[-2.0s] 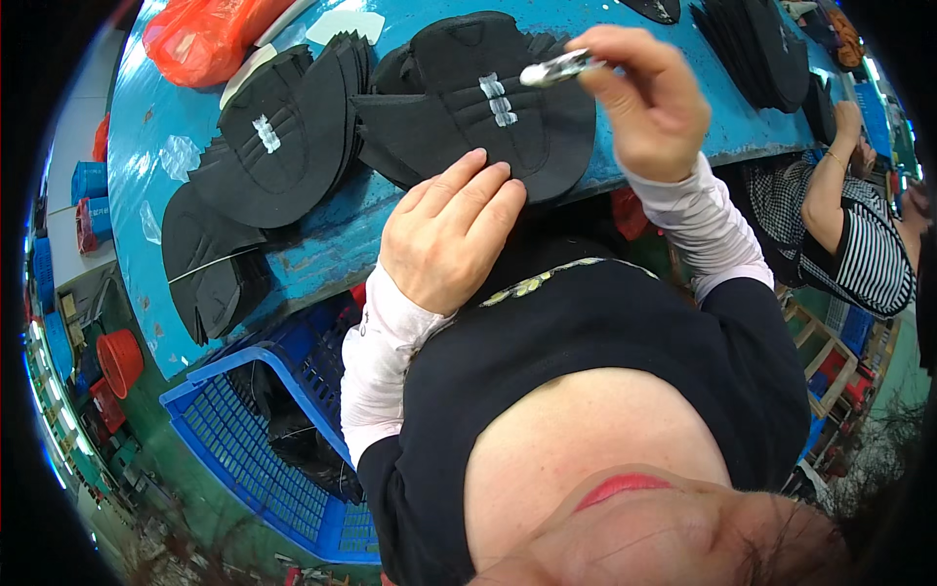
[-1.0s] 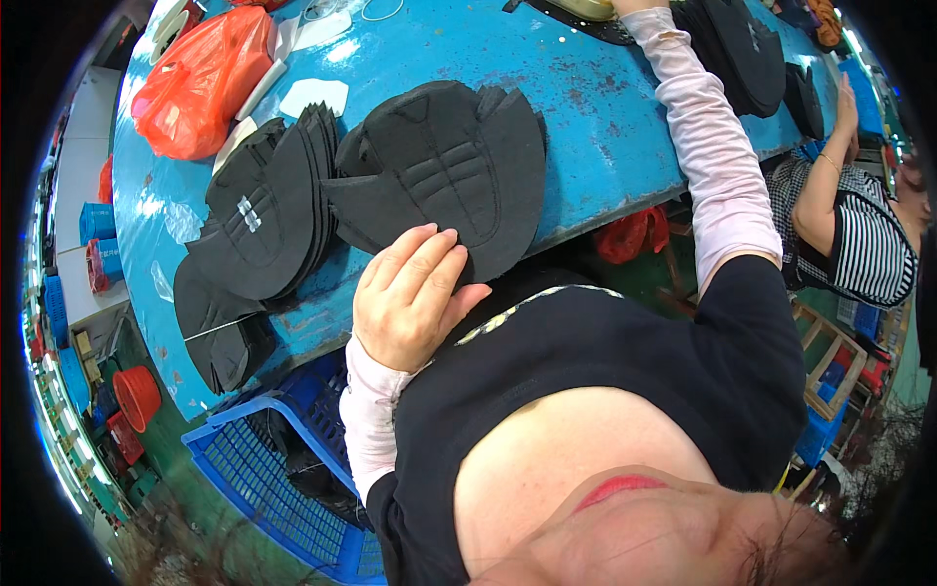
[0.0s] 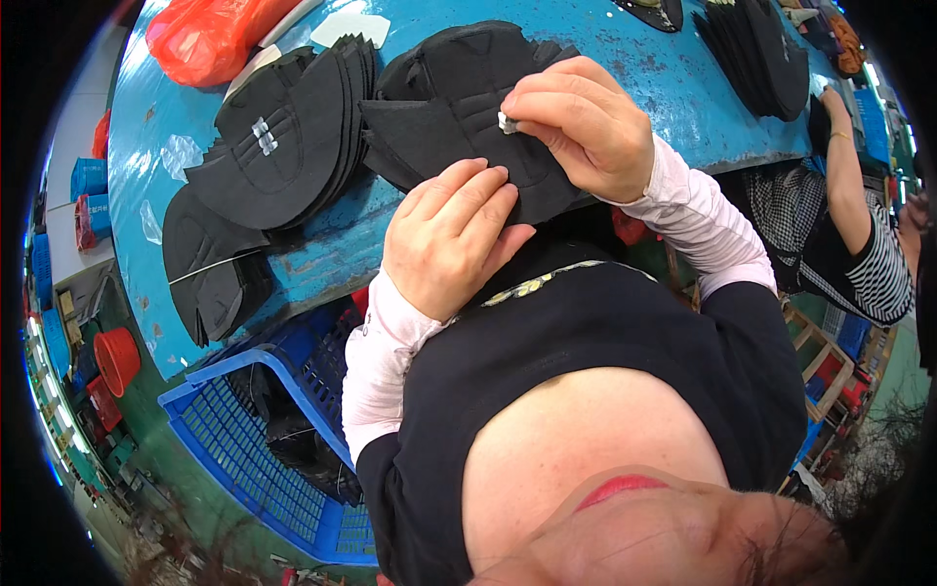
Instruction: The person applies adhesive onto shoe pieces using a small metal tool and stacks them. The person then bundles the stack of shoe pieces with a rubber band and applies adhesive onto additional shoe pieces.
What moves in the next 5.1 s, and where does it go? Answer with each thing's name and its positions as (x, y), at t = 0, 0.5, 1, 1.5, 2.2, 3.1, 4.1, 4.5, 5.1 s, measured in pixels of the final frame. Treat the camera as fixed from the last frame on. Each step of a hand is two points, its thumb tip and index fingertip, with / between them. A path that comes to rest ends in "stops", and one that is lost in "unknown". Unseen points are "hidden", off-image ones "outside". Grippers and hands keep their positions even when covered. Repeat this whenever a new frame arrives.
small metal clip applicator with white tip: (511, 120) (546, 118) (588, 117) (623, 49) (509, 121) (504, 112) hidden hidden (583, 54)
black fabric shoe upper: (495, 117) (495, 117) (495, 117) (245, 104) (270, 145) (270, 145) hidden hidden hidden
black fabric shoe upper: hidden hidden hidden (491, 114) (491, 114) (491, 114) (244, 82) (264, 127) (264, 127)
left hand: (518, 228)/(511, 191) (519, 231)/(512, 190) (510, 228)/(513, 198) (228, 233)/(221, 216) (510, 228)/(508, 190) (515, 226)/(511, 190) (222, 192)/(222, 150) (292, 227)/(305, 163) (524, 224)/(517, 188)

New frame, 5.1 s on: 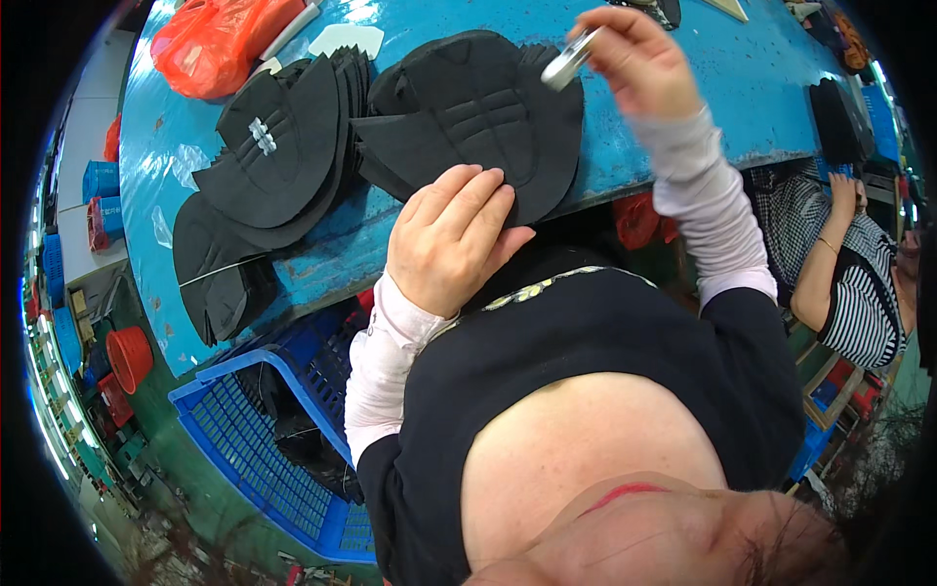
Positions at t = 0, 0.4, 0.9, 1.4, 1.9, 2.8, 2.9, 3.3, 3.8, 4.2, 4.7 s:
small metal clip applicator with white tip: (572, 57) (493, 128) (478, 85) (579, 91) (520, 111) (487, 113) (491, 122) (555, 72) (596, 33) (617, 15) (635, 0)
black fabric shoe upper: (485, 120) (485, 120) (485, 120) (482, 106) (257, 151) stops
left hand: (516, 230)/(507, 194) (521, 227)/(510, 192) (522, 232)/(509, 192) (468, 196)/(478, 173) (305, 233)/(303, 187) (507, 231)/(497, 195) (506, 229)/(497, 195) (503, 228)/(504, 198) (502, 224)/(497, 202) (482, 219)/(498, 202) (485, 221)/(506, 194)
right hand: (594, 37)/(584, 18) (507, 125)/(491, 110) (496, 84)/(479, 72) (610, 95)/(622, 53) (540, 110)/(530, 80) (507, 123)/(490, 110) (510, 139)/(496, 126) (582, 75)/(578, 35) outside outside outside

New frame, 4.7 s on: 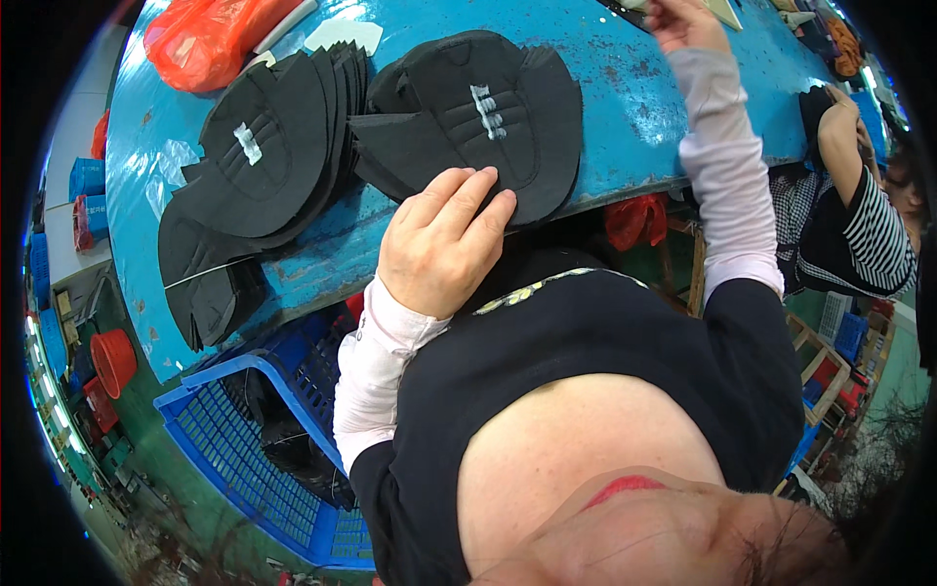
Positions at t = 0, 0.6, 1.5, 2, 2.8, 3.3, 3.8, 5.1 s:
small metal clip applicator with white tip: (632, 6) (496, 125) (496, 115) (623, 38) (487, 119) (478, 103) (504, 103) (615, 11)
black fabric shoe upper: (489, 116) (489, 116) (489, 116) (256, 101) (259, 152) stops
black fabric shoe upper: hidden hidden hidden (480, 123) (480, 123) (480, 123) (480, 123) (436, 97)
left hand: (481, 223)/(506, 196) (483, 224)/(509, 194) (484, 223)/(506, 192) (237, 226)/(237, 181) (501, 232)/(495, 208) (502, 231)/(497, 208) (496, 224)/(495, 203) (381, 188)/(394, 149)
right hand: outside (511, 126)/(498, 111) (511, 113)/(499, 101) (662, 37)/(658, 12) (497, 115)/(483, 100) (494, 109)/(484, 96) (522, 111)/(513, 96) (649, 16)/outside

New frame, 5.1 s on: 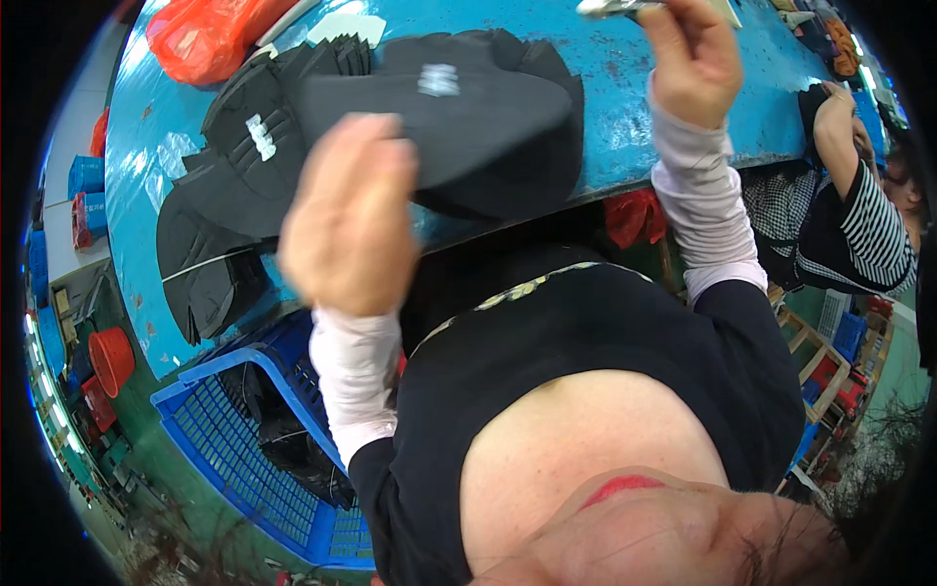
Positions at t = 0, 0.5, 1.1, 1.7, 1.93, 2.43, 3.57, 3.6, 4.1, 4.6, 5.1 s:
small metal clip applicator with white tip: (618, 6) (615, 7) (613, 9) (491, 116) (480, 86) (565, 95) (481, 82) (482, 81) (510, 136) (543, 90) (571, 54)
black fabric shoe upper: (439, 86) (247, 139) (247, 139) (247, 139) (247, 139) (247, 139) hidden hidden hidden hidden hidden
black fabric shoe upper: hidden (488, 118) (488, 118) (488, 118) (488, 118) (481, 108) (268, 131) (268, 131) (268, 131) hidden hidden
black fabric shoe upper: hidden hidden hidden hidden hidden hidden (491, 115) (491, 115) (491, 115) (236, 115) (274, 138)
left hand: (383, 175)/(397, 135) (282, 235)/(282, 181) (508, 226)/(512, 191) (493, 223)/(502, 192) (495, 224)/(504, 194) (467, 199)/(476, 173) (499, 227)/(501, 197) (499, 227)/(501, 197) (496, 215)/(506, 195) (211, 248)/(206, 219) (441, 220)/(453, 189)
right hand: (651, 10)/outside outside outside (501, 112)/(488, 99) (491, 86)/(480, 72) (588, 95)/(592, 62) (494, 87)/(486, 70) (494, 86)/(487, 70) (524, 137)/(512, 121) outside outside

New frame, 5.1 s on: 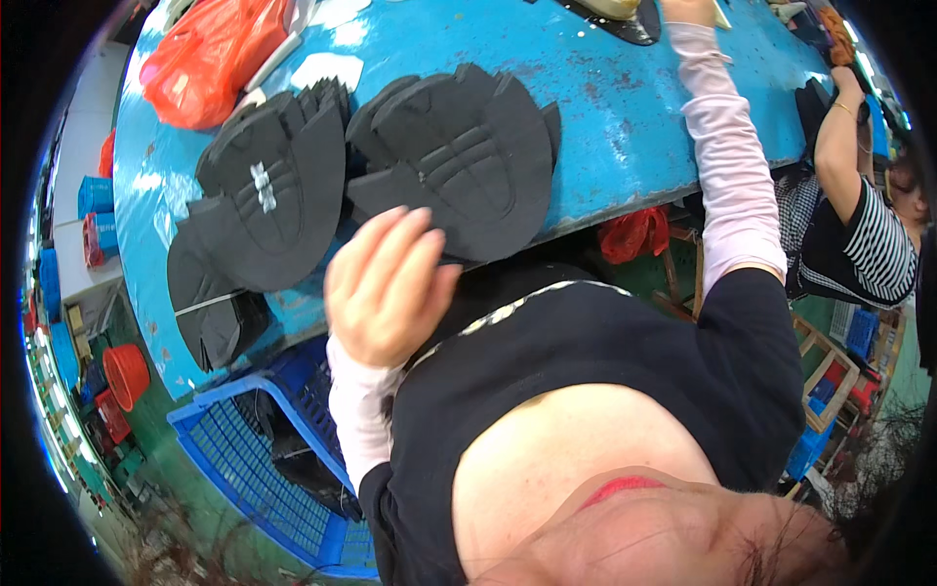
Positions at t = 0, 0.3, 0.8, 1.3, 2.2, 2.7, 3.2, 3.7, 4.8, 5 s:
small metal clip applicator with white tip: (542, 84) (557, 62) (465, 169) (448, 133) (637, 43) (665, 24) (677, 16) (476, 172) (547, 101) (637, 25)
black fabric shoe upper: (460, 161) (460, 161) (460, 161) (460, 161) (444, 148) (236, 206) (240, 204) (240, 204) (240, 204) hidden
black fabric shoe upper: hidden hidden hidden hidden hidden (462, 160) (462, 160) (462, 160) (455, 147) (300, 94)
left hand: (422, 262)/(429, 236) (485, 261)/(481, 230) (480, 259)/(478, 232) (491, 262)/(481, 232) (387, 205)/(390, 179) (249, 299)/(255, 265) (483, 269)/(476, 231) (485, 261)/(475, 227) (450, 218)/(455, 202) (238, 223)/(218, 204)
right hand: outside (580, 40)/(570, 24) (481, 165)/(462, 161) (464, 130)/(447, 122) (685, 50)/(676, 22) outside outside (491, 165)/(474, 153) (583, 103)/(582, 68) (691, 23)/outside

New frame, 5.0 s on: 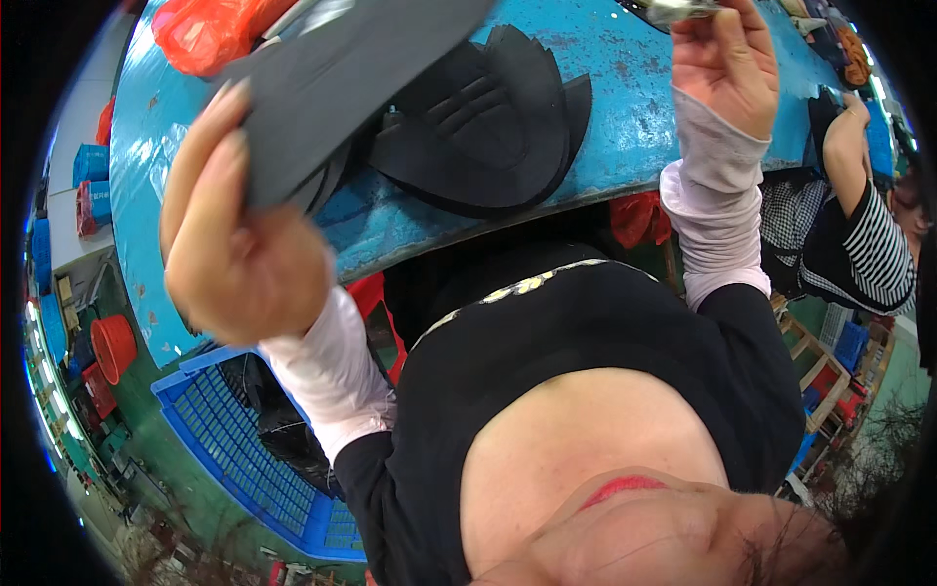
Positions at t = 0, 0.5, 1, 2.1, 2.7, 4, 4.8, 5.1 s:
small metal clip applicator with white tip: (681, 9) (492, 121) hidden (484, 94) (467, 109) (486, 125) (454, 91) (580, 27)
black fabric shoe upper: (334, 26) (265, 155) stops
black fabric shoe upper: (470, 108) (470, 108) (470, 108) (470, 108) (470, 108) (470, 108) (470, 108) (449, 112)
left hand: (248, 157)/(232, 121) (484, 223)/(487, 204) (480, 219)/(478, 210) (476, 211)/(496, 194) (483, 210)/(497, 193) (492, 205)/(503, 191) (495, 209)/(508, 191) (473, 186)/(499, 161)
right hand: (733, 16)/outside (507, 116)/(488, 100) (485, 127)/(464, 120) (505, 91)/(489, 79) (486, 107)/(462, 102) (506, 120)/(492, 109) (476, 84)/(454, 83) (620, 21)/outside

